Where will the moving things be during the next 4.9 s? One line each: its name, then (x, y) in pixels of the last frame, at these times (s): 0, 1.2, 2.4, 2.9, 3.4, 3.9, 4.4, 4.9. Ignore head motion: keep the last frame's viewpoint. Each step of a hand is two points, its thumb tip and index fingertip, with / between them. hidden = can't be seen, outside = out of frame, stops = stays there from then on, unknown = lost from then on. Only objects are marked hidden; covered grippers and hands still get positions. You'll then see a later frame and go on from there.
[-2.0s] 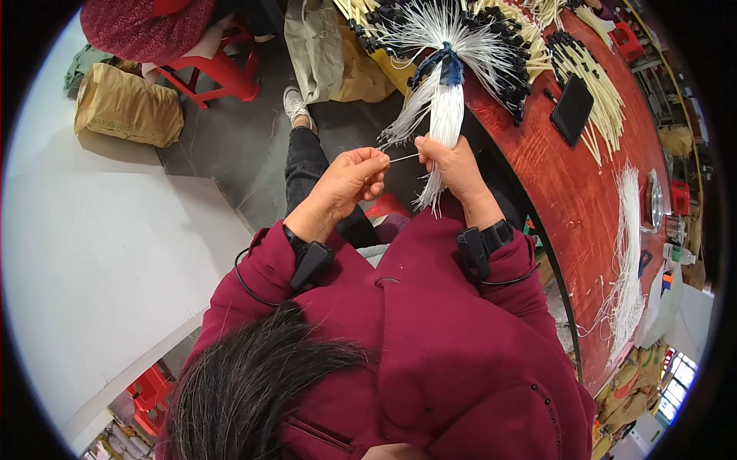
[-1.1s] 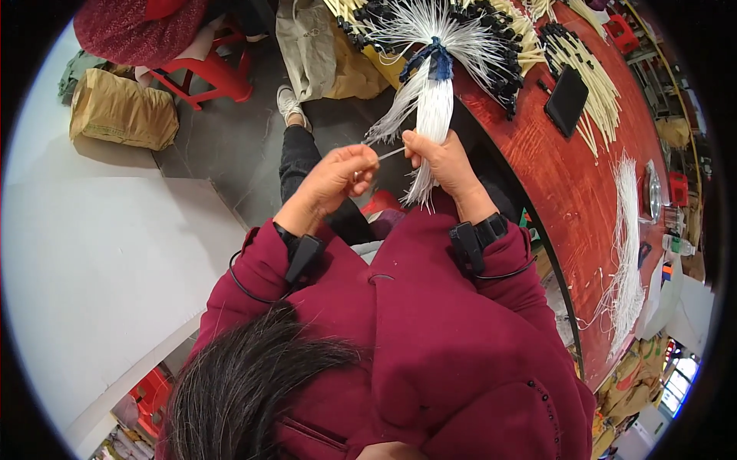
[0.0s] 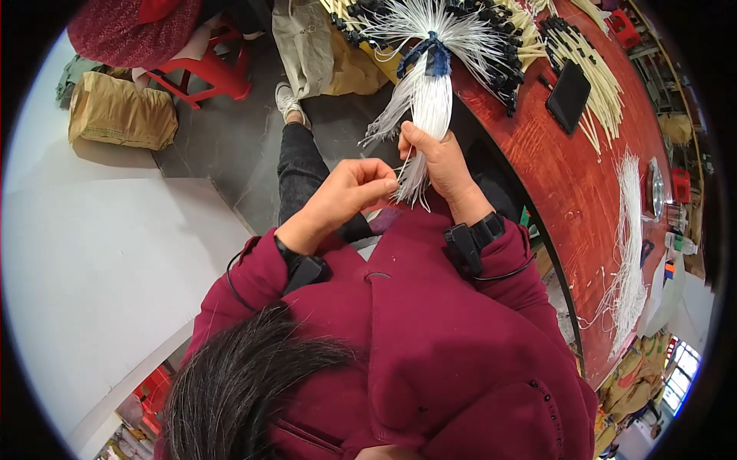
left hand: (400, 185)/(395, 189) (391, 150)/(388, 155) (385, 145)/(384, 156) (375, 145)/(377, 154) (372, 152)/(368, 165) (361, 149)/(361, 158) (397, 161)/(396, 162) (414, 160)/(412, 160)
right hand: (407, 126)/(403, 137) (405, 133)/(406, 141) (408, 133)/(412, 145) (408, 132)/(413, 145) (410, 134)/(417, 146) (409, 135)/(414, 141) (413, 126)/(393, 132) (410, 127)/(392, 132)

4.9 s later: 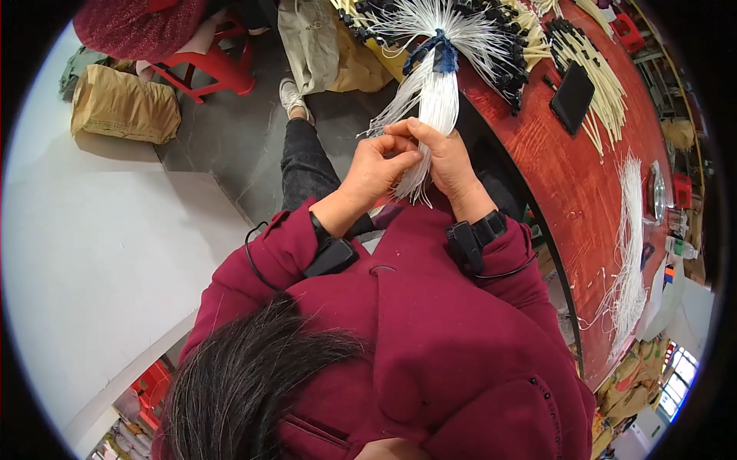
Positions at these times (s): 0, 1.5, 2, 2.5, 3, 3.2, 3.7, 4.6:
left hand: (418, 156)/(416, 155) (389, 142)/(386, 143) (396, 140)/(394, 140) (381, 132)/(381, 137) (376, 135)/(380, 146) (371, 131)/(378, 139) (384, 152)/(382, 156) (357, 142)/(358, 148)
right hand: (415, 123)/(397, 127) (403, 128)/(402, 146) (405, 127)/(403, 142) (411, 128)/(413, 142) (411, 129)/(415, 145) (412, 129)/(418, 147) (411, 128)/(419, 145) (412, 126)/(407, 132)

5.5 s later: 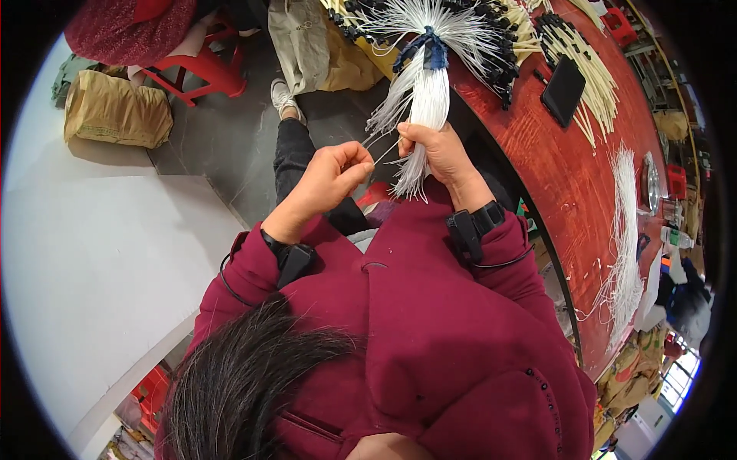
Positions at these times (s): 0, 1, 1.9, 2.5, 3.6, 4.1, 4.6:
bundle of white strings on sticks tied with blue cloth: (432, 72) (416, 68) (418, 68) (406, 66) stops
left hand: (371, 165)/(369, 168) (380, 142)/(377, 146) (362, 144)/(361, 150) (357, 120)/(360, 121) (358, 137)/(355, 140) (346, 128)/(342, 129) (350, 127)/(345, 130)
right hand: (404, 126)/(403, 136) (391, 118)/(377, 126) (385, 114)/(385, 135) (381, 117)/(384, 135) (384, 122)/(388, 139) (385, 122)/(390, 143) unknown

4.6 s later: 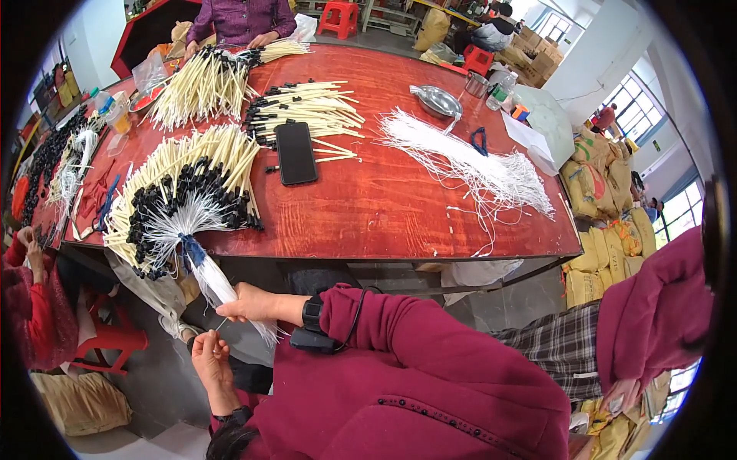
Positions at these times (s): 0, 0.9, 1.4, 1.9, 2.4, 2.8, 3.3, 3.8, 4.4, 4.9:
left hand: (208, 331)/(209, 334) (205, 329)/(215, 331) (211, 334)/(221, 336) (220, 338)/(228, 341) (213, 338)/(225, 336) (225, 343)/(230, 350) (215, 349)/(221, 353) (214, 348)/(220, 352) (222, 335)/(225, 343) (217, 324)/(222, 333)

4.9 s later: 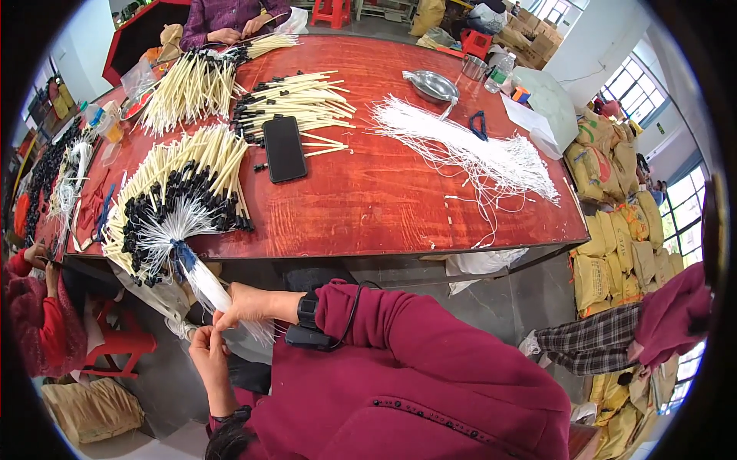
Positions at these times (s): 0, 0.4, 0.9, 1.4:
bundle of white strings on sticks tied with blue cloth: (192, 268) (207, 256) (201, 265) (199, 265)

